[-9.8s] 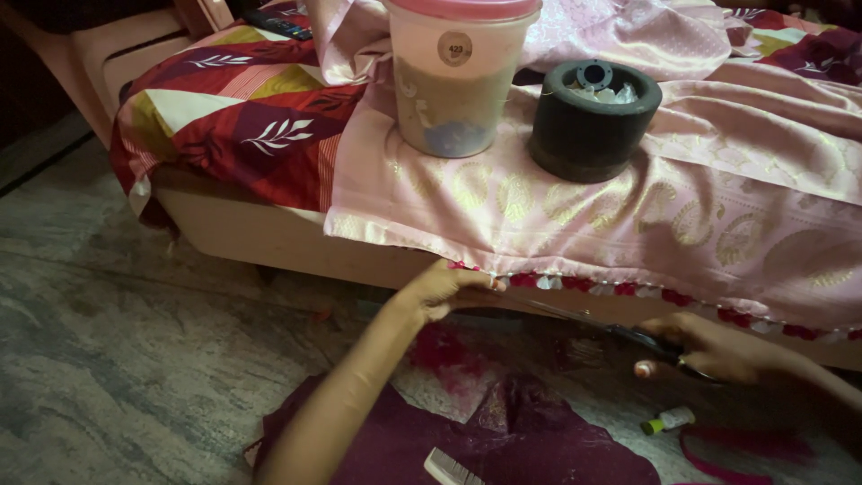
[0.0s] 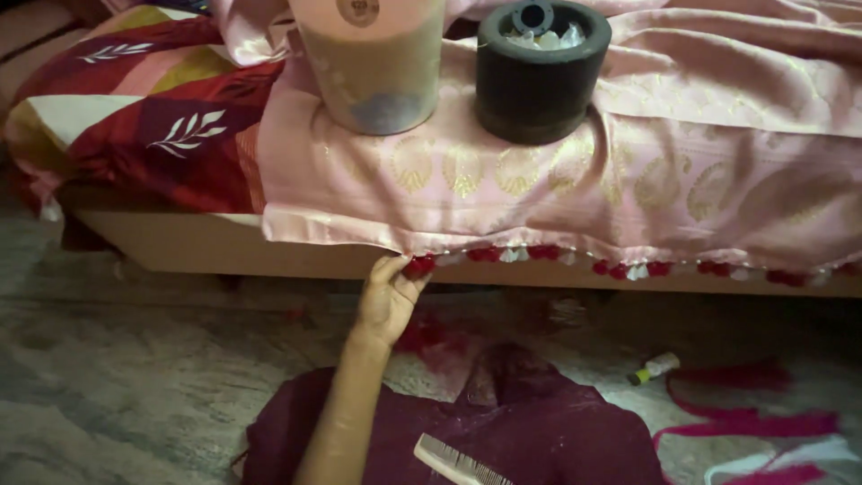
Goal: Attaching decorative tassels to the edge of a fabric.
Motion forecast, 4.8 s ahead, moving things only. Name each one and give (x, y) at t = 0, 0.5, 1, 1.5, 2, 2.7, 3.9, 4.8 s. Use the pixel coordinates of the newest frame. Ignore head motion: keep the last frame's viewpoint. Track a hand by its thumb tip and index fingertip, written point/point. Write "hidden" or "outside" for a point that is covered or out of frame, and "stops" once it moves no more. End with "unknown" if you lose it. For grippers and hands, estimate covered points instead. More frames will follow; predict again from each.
left hand: (401, 258)/(401, 258) (410, 252)/(414, 253) (422, 254)/(421, 251) (408, 298)/(408, 290) (297, 393)/(286, 398) (319, 395)/(309, 390) (313, 399)/(304, 399) (355, 385)/(354, 376)

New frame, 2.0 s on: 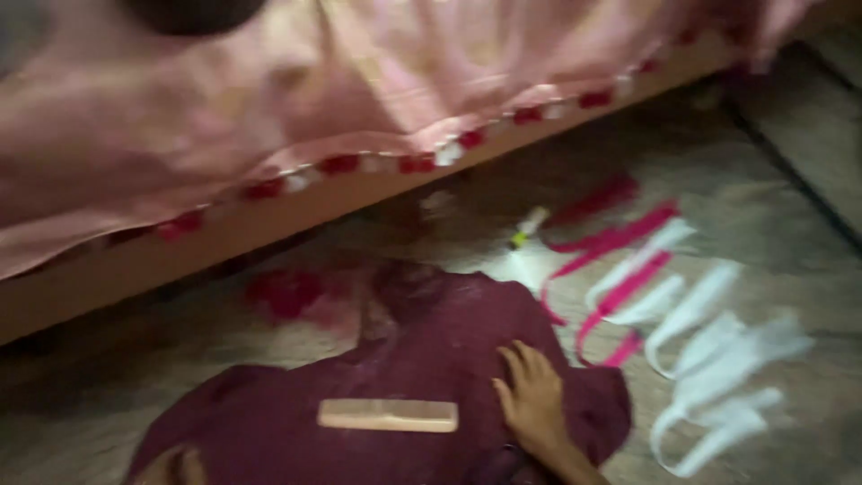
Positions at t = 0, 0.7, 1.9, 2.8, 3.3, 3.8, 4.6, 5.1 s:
beige plastic comb: (388, 415) (388, 415) (388, 415) (388, 415) (388, 415) (388, 415) (401, 380) (421, 338)
white thread bundle: (665, 424) (665, 424) (665, 424) (684, 431) (585, 480) (354, 445) outside (327, 447)
left hand: (181, 441)/(173, 452) (173, 444)/(163, 443) (203, 437)/(194, 442) (250, 399)/(245, 390) outside/(604, 447) outside (181, 457)/(201, 455) (354, 417)/(360, 415)
right hand: (498, 381)/(507, 348) (513, 373)/(525, 355) (552, 407)/(564, 380) (683, 454)/(686, 452) outside/(598, 472) (499, 398)/(497, 401) (430, 430)/(428, 402) (418, 373)/(404, 365)

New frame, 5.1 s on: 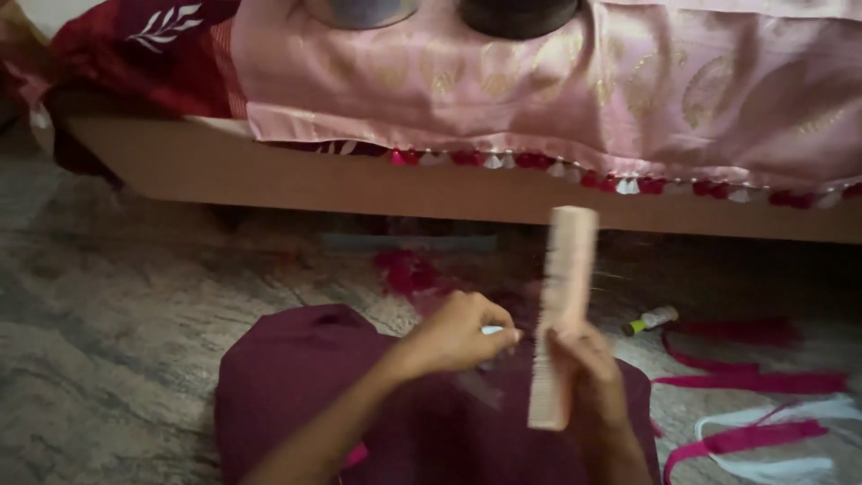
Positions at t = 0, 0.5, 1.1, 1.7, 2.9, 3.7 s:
beige plastic comb: (562, 317) (669, 352) (664, 400) (723, 410) (630, 370) outside
white thread bundle: (493, 333) (635, 364) (584, 405) (551, 412) (516, 420) (515, 398)
left hand: (513, 329)/(509, 335) (590, 361)/(584, 371) (530, 412)/(535, 426) (480, 423)/(484, 433) (421, 441)/(425, 448) (425, 403)/(432, 420)
right hand: (562, 333)/(546, 326) (697, 399)/(681, 388) (688, 442)/(679, 438) (703, 439)/(705, 434) (662, 420)/(655, 382) outside

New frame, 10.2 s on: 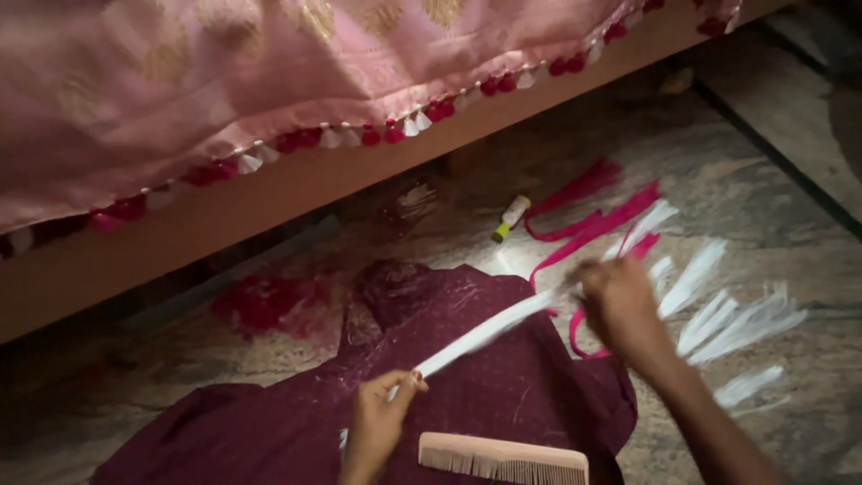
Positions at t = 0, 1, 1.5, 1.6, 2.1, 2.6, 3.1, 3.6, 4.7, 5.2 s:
beige plastic comb: (504, 459) (447, 389) (560, 295) (539, 307) (509, 436) (477, 449) (477, 449) (477, 449) (477, 449) hidden
white thread bundle: (471, 341) (441, 364) (442, 372) (439, 375) (416, 385) (328, 397) (293, 425) (257, 471) outside outside
left hand: (413, 375)/(424, 383) (385, 423)/(393, 434) (371, 452)/(378, 455) (367, 453)/(374, 455) (340, 450)/(350, 453) (289, 413)/(309, 420) outside (210, 471)/(184, 459) (334, 429)/(334, 417) (300, 430)/(309, 420)
right hand: (566, 295)/(554, 300) (512, 393)/(489, 375) (584, 337)/(574, 322) (577, 346)/(561, 326) (540, 426)/(543, 411) (362, 399)/(351, 399) (417, 364)/(415, 373) (377, 389)/(375, 391) (403, 436)/(392, 444) (389, 444)/(370, 426)

